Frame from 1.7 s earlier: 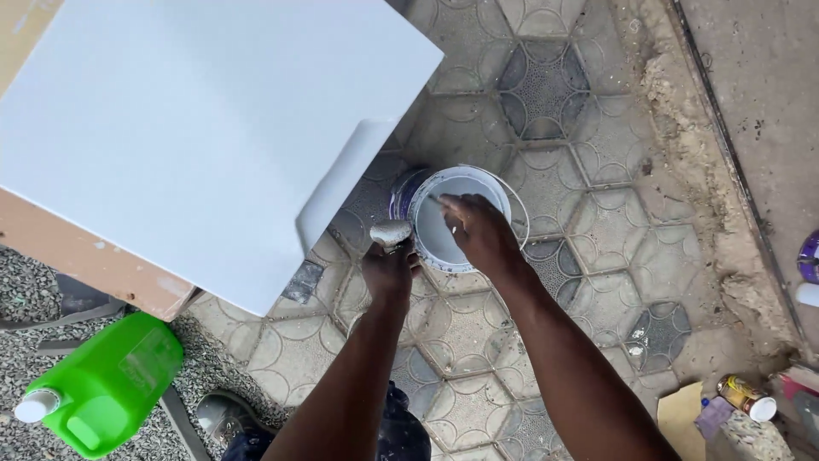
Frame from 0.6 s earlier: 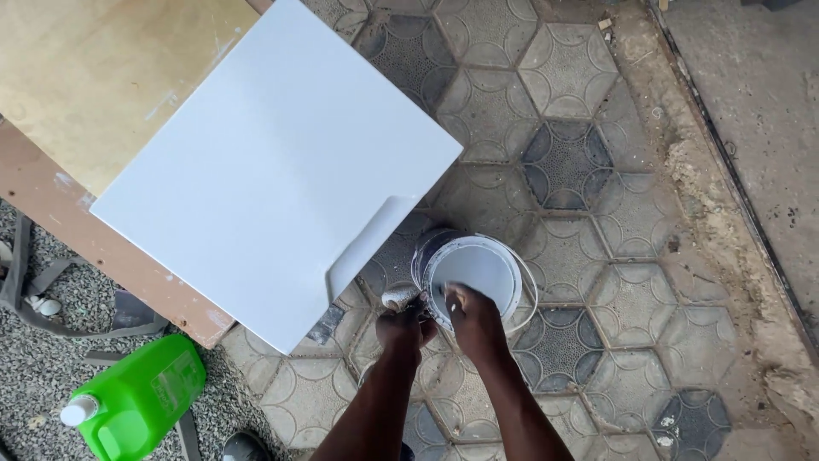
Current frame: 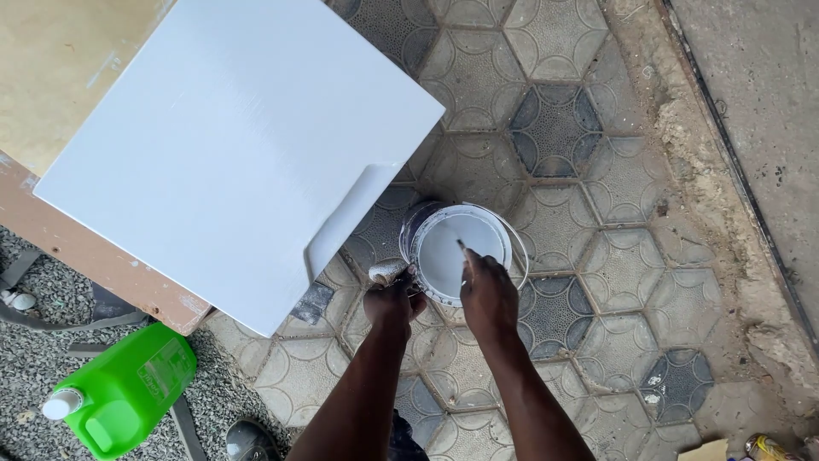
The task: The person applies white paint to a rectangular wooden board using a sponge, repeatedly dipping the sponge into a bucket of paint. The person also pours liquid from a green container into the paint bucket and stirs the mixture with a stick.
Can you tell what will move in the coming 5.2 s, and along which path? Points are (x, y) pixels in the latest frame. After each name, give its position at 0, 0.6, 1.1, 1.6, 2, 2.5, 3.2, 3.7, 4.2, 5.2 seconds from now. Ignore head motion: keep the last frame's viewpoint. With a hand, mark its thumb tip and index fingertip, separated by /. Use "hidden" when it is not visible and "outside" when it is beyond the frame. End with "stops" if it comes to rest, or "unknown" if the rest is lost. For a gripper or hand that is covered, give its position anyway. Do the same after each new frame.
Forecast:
wooden-handled stirring spatula: (462, 246) (434, 278) (461, 244) (434, 274) (445, 234) (441, 272) (436, 246) (459, 273) (476, 244) (475, 259)
left hand: (413, 272)/(404, 283) (411, 271)/(402, 286) (411, 273)/(401, 285) (412, 274)/(401, 287) (411, 275)/(401, 288) (411, 273)/(402, 285) (405, 279)/(401, 285) (397, 279)/(402, 276) (409, 268)/(401, 282) (410, 269)/(404, 284)
right hand: (467, 272)/(465, 257) (449, 278)/(446, 268) (468, 270)/(465, 255) (451, 275)/(445, 266) (452, 256)/(447, 242) (461, 271)/(454, 262) (452, 266)/(446, 253) (473, 269)/(468, 262) (473, 263)/(471, 249) (471, 263)/(468, 255)

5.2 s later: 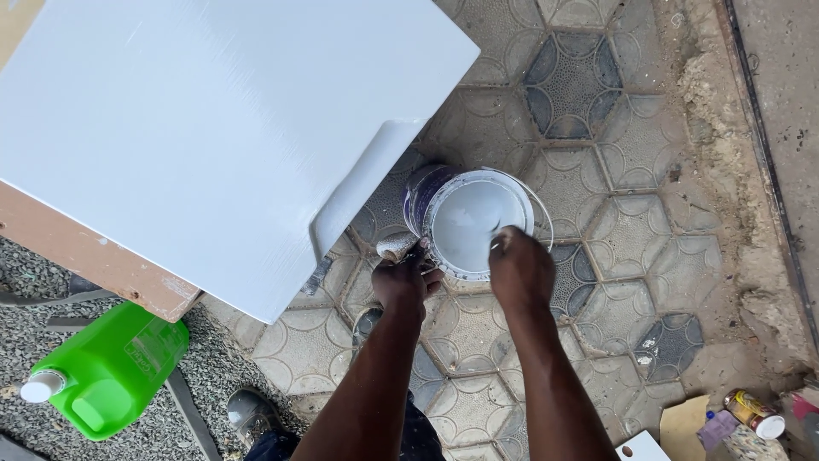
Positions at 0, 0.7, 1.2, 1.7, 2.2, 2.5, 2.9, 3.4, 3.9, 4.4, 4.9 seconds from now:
paint-soaked white sponge pad: (395, 245) (393, 246) (392, 246) (389, 246) (390, 245) (386, 245) (385, 245) (388, 245) (387, 244) (387, 250) (347, 321)
wooden-handled stirring spatula: (495, 232) (486, 202) (458, 276) (487, 313) (482, 284) (502, 316) (513, 334) (474, 287) (490, 327) (464, 371) hidden
left hand: (423, 242)/(416, 258) (423, 243)/(414, 258) (414, 245)/(419, 261) (421, 238)/(419, 254) (420, 241)/(417, 253) (417, 241)/(414, 247) (417, 242)/(414, 245) (418, 240)/(416, 260) (419, 239)/(418, 246) (414, 247)/(398, 273) (364, 332)/(376, 350)
right hand: (492, 236)/(487, 227) (496, 231)/(484, 216) (463, 310)/(463, 283) (516, 374)/(511, 336) (506, 318)/(502, 301) (531, 360)/(525, 341) (544, 387)/(538, 359) (485, 361)/(487, 319) (509, 384)/(504, 366) (480, 419)/(472, 393) (374, 337)/(373, 356)

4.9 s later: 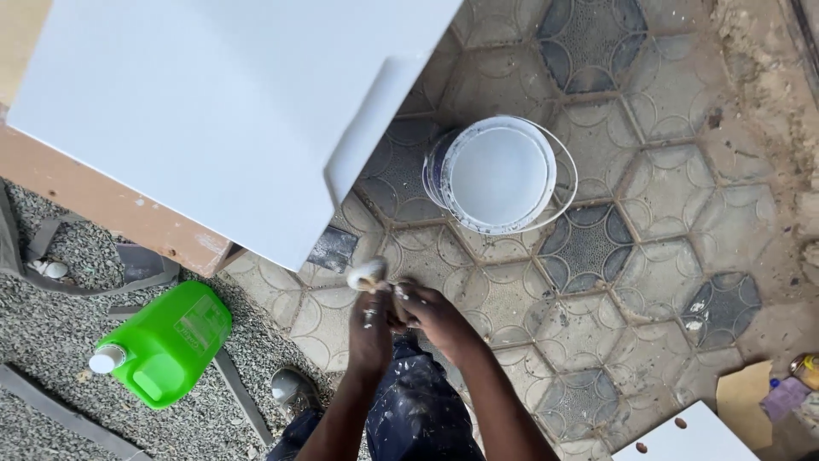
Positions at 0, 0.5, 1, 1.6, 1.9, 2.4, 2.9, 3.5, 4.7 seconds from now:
paint-soaked white sponge pad: (367, 274) (467, 211) (481, 165) (499, 201) (497, 194) (487, 189) (485, 180) (483, 172) hidden
left hand: (385, 283)/(399, 303) (443, 310)/(436, 319) (453, 263)/(448, 249) (447, 261)/(451, 265) (448, 251)/(446, 261) (434, 234)/(438, 236) (427, 229)/(431, 224) (426, 215)/(430, 204) (420, 204)/(424, 202)
right hand: (395, 289)/(396, 308) (479, 220)/(479, 206) (486, 173)/(497, 167) (516, 205)/(507, 186) (514, 217)/(513, 180) (498, 194)/(497, 179) (484, 165)/(484, 166) (488, 172)/(478, 167) (489, 167)/(486, 170)

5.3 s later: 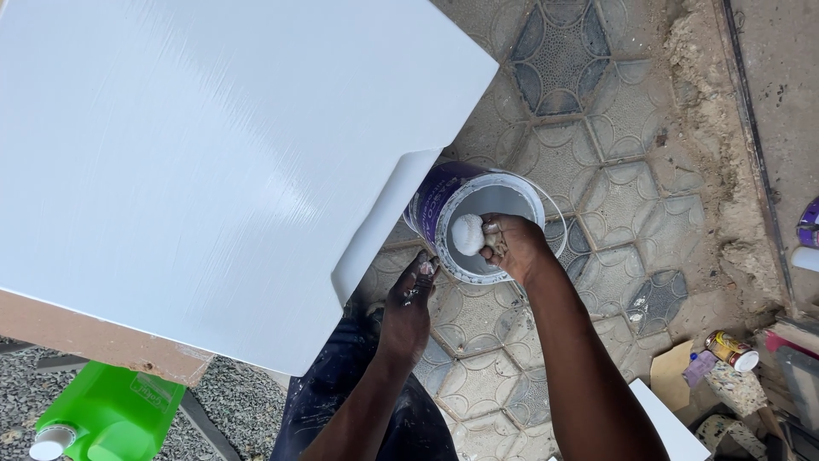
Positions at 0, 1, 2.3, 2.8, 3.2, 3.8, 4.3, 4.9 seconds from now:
paint-soaked white sponge pad: (471, 234) (468, 216) (480, 244) (462, 249) (478, 236) (454, 206) (379, 230) (369, 243)
left hand: (423, 262)/(422, 250) (420, 263)/(421, 250) (425, 271)/(427, 258) (418, 270)/(426, 257) (412, 276)/(423, 260) (347, 278)/(372, 242) (300, 276)/(327, 243) (304, 272)/(330, 245)
right hand: (485, 228)/(479, 224) (471, 210)/(466, 212) (485, 228)/(488, 235) (466, 233)/(459, 232) (491, 240)/(484, 233) (475, 219)/(471, 192) (407, 254)/(373, 227) (392, 271)/(355, 244)

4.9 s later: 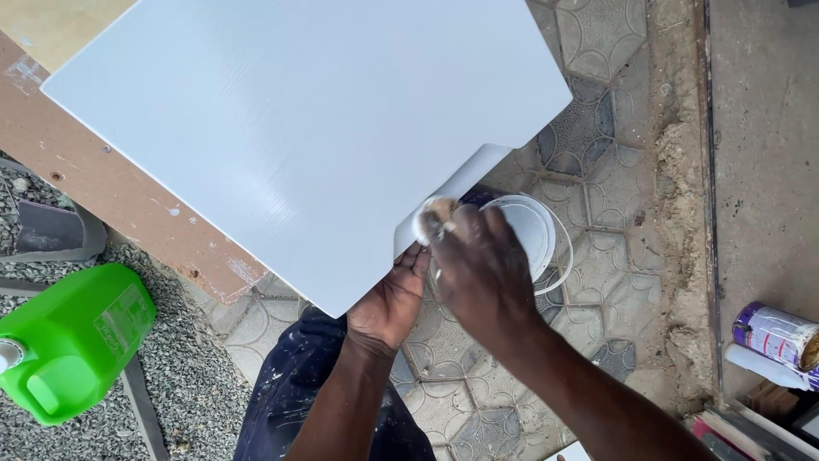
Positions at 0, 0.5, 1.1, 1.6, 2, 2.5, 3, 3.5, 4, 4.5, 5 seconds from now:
paint-soaked white sponge pad: (435, 219) (510, 172) (434, 250) (417, 252) (528, 189) (432, 251) (414, 276) (536, 178) (413, 290) (484, 187) (522, 145)
left hand: (346, 239)/(378, 221) (349, 239)/(379, 220) (338, 262)/(365, 243) (355, 295)/(377, 276) (359, 293)/(381, 285) (365, 300)/(383, 291) (363, 304)/(381, 298) (367, 309)/(386, 302) (367, 306)/(381, 296) (378, 303)/(390, 300) (398, 300)/(409, 299)
right hand: (448, 249)/(422, 217) (516, 187)/(513, 159) (454, 248)/(448, 239) (431, 262)/(420, 247) (533, 191)/(535, 180) (466, 226)/(452, 224) (437, 275)/(424, 255) (532, 188)/(541, 169) (433, 295)/(421, 279) (497, 185)/(496, 195) (516, 159)/(531, 136)

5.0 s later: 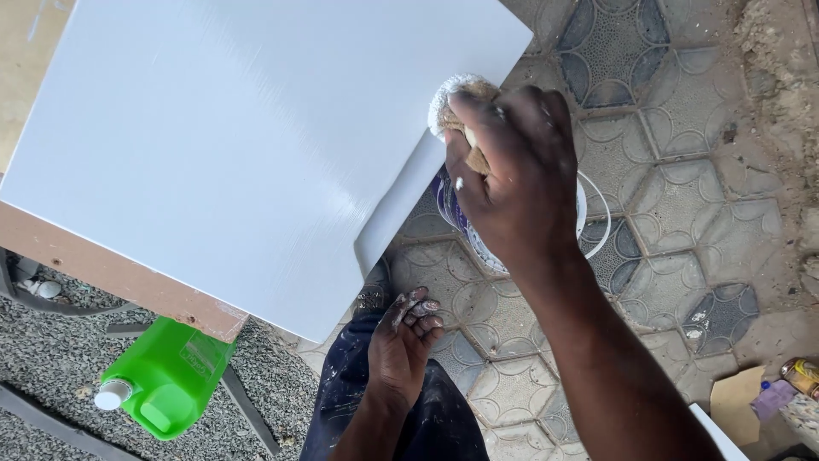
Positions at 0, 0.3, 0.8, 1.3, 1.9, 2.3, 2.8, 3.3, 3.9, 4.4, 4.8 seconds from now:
paint-soaked white sponge pad: (459, 109) (579, 47) (430, 229) (508, 197) (506, 206) (505, 211) (502, 223) (510, 251) (502, 260) (496, 242) (510, 195)
left hand: (409, 296)/(423, 292) (403, 292)/(419, 289) (412, 292)/(429, 285) (443, 297)/(452, 290) (432, 295)/(441, 281) (428, 294)/(441, 281) (443, 292)/(455, 279) (439, 259)/(458, 248) (437, 257)/(457, 247) (432, 257)/(454, 248) (432, 264)/(452, 256)
right hand: (460, 127)/(463, 97) (575, 38)/(597, 22) (456, 228)/(450, 204) (510, 202)/(513, 184) (501, 187)/(503, 195) (524, 204)/(519, 201) (517, 216)/(510, 214) (512, 233)/(503, 233) (512, 242)/(505, 247) (511, 232)/(503, 227) (507, 199)/(504, 194)

